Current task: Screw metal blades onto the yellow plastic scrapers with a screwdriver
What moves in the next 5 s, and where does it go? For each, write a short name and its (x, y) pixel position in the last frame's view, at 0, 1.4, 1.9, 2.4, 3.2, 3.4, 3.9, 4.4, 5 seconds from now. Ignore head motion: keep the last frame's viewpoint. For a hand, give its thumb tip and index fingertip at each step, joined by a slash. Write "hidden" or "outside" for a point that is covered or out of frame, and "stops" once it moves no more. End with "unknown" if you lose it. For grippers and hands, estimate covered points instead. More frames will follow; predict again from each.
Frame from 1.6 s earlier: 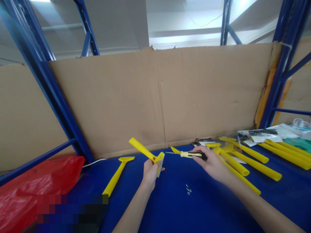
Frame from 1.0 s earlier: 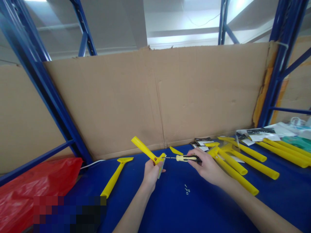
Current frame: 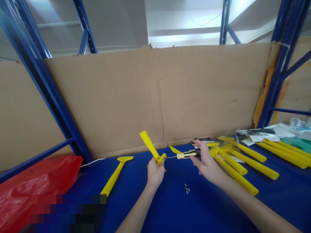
left hand: (164, 161)/(163, 159) (162, 161)/(160, 158) (162, 162)/(159, 158) (161, 163)/(159, 159) (158, 164)/(158, 160) (157, 163)/(157, 160) (159, 163)/(159, 160) (158, 163)/(160, 160) (156, 161)/(157, 158)
right hand: (192, 151)/(192, 142) (191, 149)/(192, 143) (191, 150)/(189, 144) (189, 150)/(190, 144) (189, 152)/(187, 145) (187, 156)/(189, 142) (192, 152)/(187, 151) (190, 152)/(186, 152) (187, 156)/(187, 147)

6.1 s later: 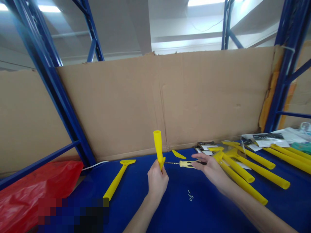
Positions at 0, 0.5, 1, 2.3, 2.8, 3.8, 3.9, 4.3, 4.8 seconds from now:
yellow plastic scraper: (159, 151) (152, 151) (149, 150) (241, 162) (236, 168) stops
yellow and black screwdriver: (187, 164) (184, 163) (192, 162) (193, 172) stops
yellow plastic scraper: (118, 178) (118, 178) (118, 178) (116, 181) (128, 179) (160, 177) (164, 178) (177, 187) (183, 190)
metal blade: hidden (198, 158) (198, 158) (198, 158) (200, 157) (187, 154) (185, 154) (178, 159) (177, 162)
left hand: (161, 167)/(163, 164) (157, 164)/(158, 161) (158, 161)/(156, 158) (130, 166)/(127, 165) (139, 164)/(137, 161) (170, 157)/(167, 163) (168, 154)/(171, 162) (181, 168)/(183, 165) (176, 160)/(177, 165)
right hand: (192, 162)/(191, 157) (188, 166)/(188, 156) (199, 153)/(200, 162) (224, 156)/(223, 152) (206, 159)/(202, 158) (184, 152)/(180, 154) (183, 152)/(179, 155) (179, 157)/(177, 161) (178, 162)/(178, 167)

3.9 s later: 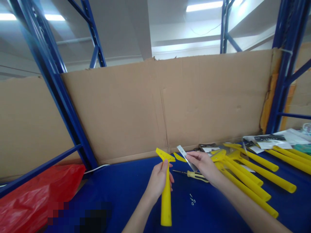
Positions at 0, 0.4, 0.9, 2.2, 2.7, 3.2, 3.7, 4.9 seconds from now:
yellow plastic scraper: (166, 181) (179, 191) (185, 194) (190, 193) (193, 193) (194, 192) (201, 181) (197, 184)
metal blade: (186, 157) (179, 163) (179, 165) (177, 162) (179, 161) (179, 160) (190, 151) (184, 155)
small yellow clamp plate: (179, 157) (179, 157) (179, 157) (179, 157) (179, 157) (179, 157) hidden (180, 170)
left hand: (170, 157)/(172, 165) (183, 171)/(185, 168) (178, 163)/(179, 168) (173, 161)/(171, 165) (171, 164)/(171, 165) (172, 159)/(172, 161) unknown
right hand: (184, 155)/(181, 158) (181, 160)/(179, 164) (180, 165)/(179, 171) (178, 159)/(179, 168) (179, 159)/(181, 170) (180, 158)/(182, 167) (191, 152)/(192, 159) (185, 155)/(187, 164)

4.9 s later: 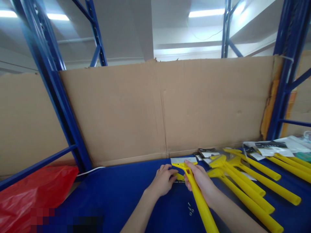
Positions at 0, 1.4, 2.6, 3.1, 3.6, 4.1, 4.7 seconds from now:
yellow plastic scraper: (196, 192) (191, 197) (200, 194) (199, 195) (198, 195) (195, 196) (196, 197)
metal blade: (184, 161) (184, 166) hidden hidden hidden hidden (177, 167)
small yellow clamp plate: (179, 176) (176, 167) (183, 168) (182, 169) (181, 169) stops
small metal screw: (189, 208) (189, 208) (189, 208) (189, 208) (181, 189) (173, 172) hidden
left hand: (174, 175)/(178, 171) (176, 166)/(176, 162) (188, 202)/(187, 204) (183, 208)/(188, 214) (179, 206)/(186, 209) (175, 173)/(174, 173) (172, 176)/(171, 166)
right hand: (184, 160)/(186, 170) (179, 167)/(180, 174) (185, 165)/(186, 175) (182, 164)/(184, 176) (182, 164)/(184, 176) (179, 163)/(183, 174) (178, 164)/(179, 176)

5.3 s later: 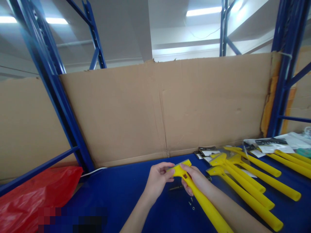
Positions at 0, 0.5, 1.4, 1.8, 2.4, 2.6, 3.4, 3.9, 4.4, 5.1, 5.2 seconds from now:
yellow and black screwdriver: (182, 186) (182, 186) (182, 186) (182, 186) (182, 186) (182, 186) (191, 184) (191, 174) (188, 177) stops
yellow plastic scraper: (198, 195) (204, 192) (157, 148) (163, 149) (170, 149) (171, 149) (161, 151) (162, 152) stops
metal blade: hidden hidden (168, 161) (174, 164) hidden hidden (171, 165) (168, 167) hidden hidden hidden
small yellow clamp plate: (180, 168) (182, 168) (166, 159) (172, 162) (176, 164) (177, 164) (169, 163) (167, 165) stops
left hand: (176, 170)/(175, 166) (172, 175)/(179, 171) (167, 164)/(164, 163) (174, 167)/(170, 167) (180, 170)/(174, 171) (179, 170)/(174, 172) (167, 170)/(168, 169) (167, 171)/(165, 171) stops
right hand: (180, 162)/(180, 175) (182, 163)/(186, 177) (193, 198)/(192, 197) (174, 168)/(173, 169) (173, 171)/(171, 174) (174, 171)/(174, 173) (190, 177)/(189, 175) (195, 176)/(192, 175) (191, 179)/(187, 178) stops

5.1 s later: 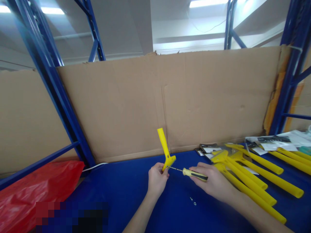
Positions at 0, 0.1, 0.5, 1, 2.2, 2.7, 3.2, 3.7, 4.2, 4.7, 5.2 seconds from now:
yellow and black screwdriver: (190, 173) (191, 172) (188, 169) (189, 167) (190, 171) (188, 169) (188, 173) (184, 171) (185, 171) (187, 168) (190, 169)
right hand: (191, 174)/(187, 175) (191, 174)/(188, 175) (196, 171)/(193, 160) (198, 163)/(196, 155) (198, 164)/(196, 165) (196, 167)/(198, 152) (195, 166)/(192, 163) (193, 175)/(186, 172) (193, 172)/(191, 172) (197, 166)/(198, 154) (198, 163)/(198, 156)

